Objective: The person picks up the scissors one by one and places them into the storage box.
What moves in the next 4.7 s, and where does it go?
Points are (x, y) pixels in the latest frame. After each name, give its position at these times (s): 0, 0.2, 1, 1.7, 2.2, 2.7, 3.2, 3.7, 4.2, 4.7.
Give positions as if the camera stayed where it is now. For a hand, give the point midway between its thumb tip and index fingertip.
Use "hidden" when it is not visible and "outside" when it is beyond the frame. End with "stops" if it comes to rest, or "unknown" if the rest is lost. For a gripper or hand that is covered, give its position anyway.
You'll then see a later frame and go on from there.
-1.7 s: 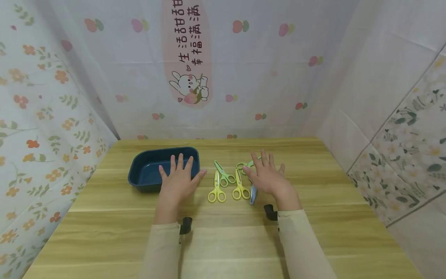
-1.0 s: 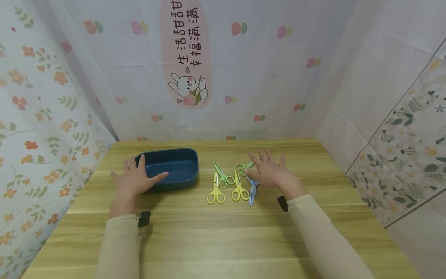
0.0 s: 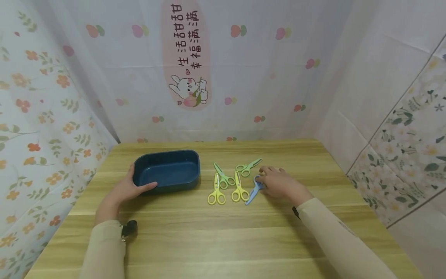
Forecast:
light blue scissors: (254, 191) (258, 192) (263, 195) (265, 197) (264, 186) (250, 177) (226, 165) (203, 160) (192, 170) (188, 176)
right hand: (260, 187) (264, 190) (271, 195) (276, 198) (275, 184) (262, 174) (235, 164) (212, 158) (201, 169) (196, 170)

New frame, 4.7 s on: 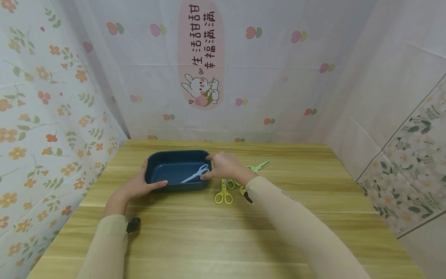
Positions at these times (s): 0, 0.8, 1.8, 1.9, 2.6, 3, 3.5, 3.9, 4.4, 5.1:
light blue scissors: (197, 174) (188, 175) stops
yellow scissors: (243, 188) (243, 188) (243, 188) (243, 188) (247, 180) (246, 178) (246, 174) (246, 164) (238, 145) (210, 132)
right hand: (205, 169) (225, 162) (252, 199) (251, 198) (253, 194) (251, 191) (255, 185) (254, 174) (245, 153) (217, 140)

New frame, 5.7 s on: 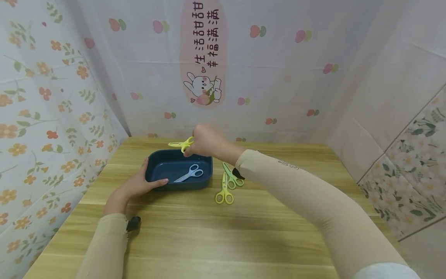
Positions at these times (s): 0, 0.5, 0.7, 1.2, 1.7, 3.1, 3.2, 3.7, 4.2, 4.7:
yellow scissors: (183, 145) (186, 166) (186, 170) (184, 174) stops
right hand: (192, 153) (193, 174) (193, 177) (187, 165) (195, 155) (233, 167) (236, 176) (238, 187) stops

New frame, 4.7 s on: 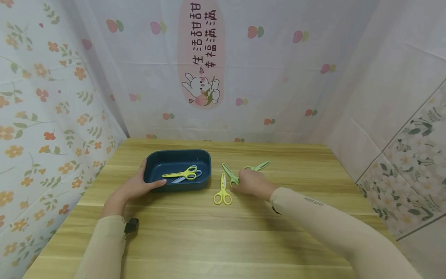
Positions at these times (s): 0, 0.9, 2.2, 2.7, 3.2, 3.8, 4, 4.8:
light green scissors: (233, 177) (239, 181) (236, 164) (231, 152) (221, 145) (202, 145) (197, 147) (197, 166)
right hand: (239, 189) (245, 195) (243, 169) (238, 154) (229, 149) (210, 150) (203, 153) (203, 172)

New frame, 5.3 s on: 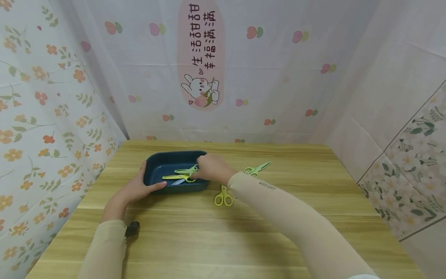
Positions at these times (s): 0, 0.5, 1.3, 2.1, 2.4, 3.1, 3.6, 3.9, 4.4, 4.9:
yellow scissors: (224, 192) (224, 192) (224, 192) (224, 192) (225, 191) (233, 186) (235, 187) (237, 188) (234, 182) (215, 166)
right hand: (199, 176) (198, 168) (213, 159) (223, 200) (225, 203) (238, 203) (241, 201) (243, 201) (240, 194) (220, 178)

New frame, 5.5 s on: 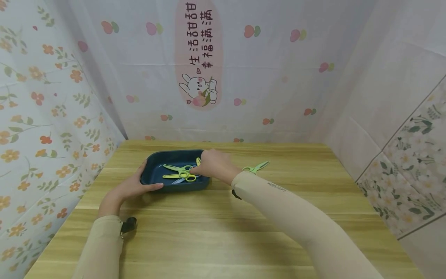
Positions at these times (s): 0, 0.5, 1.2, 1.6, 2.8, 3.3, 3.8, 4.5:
yellow scissors: (199, 164) (199, 168) (199, 174) stops
light green scissors: (255, 169) (255, 169) (255, 169) (255, 169) hidden (257, 167) (257, 168) (243, 174)
right hand: (200, 174) (197, 178) (208, 171) (218, 166) (251, 174) (252, 177) (255, 178) (257, 181)

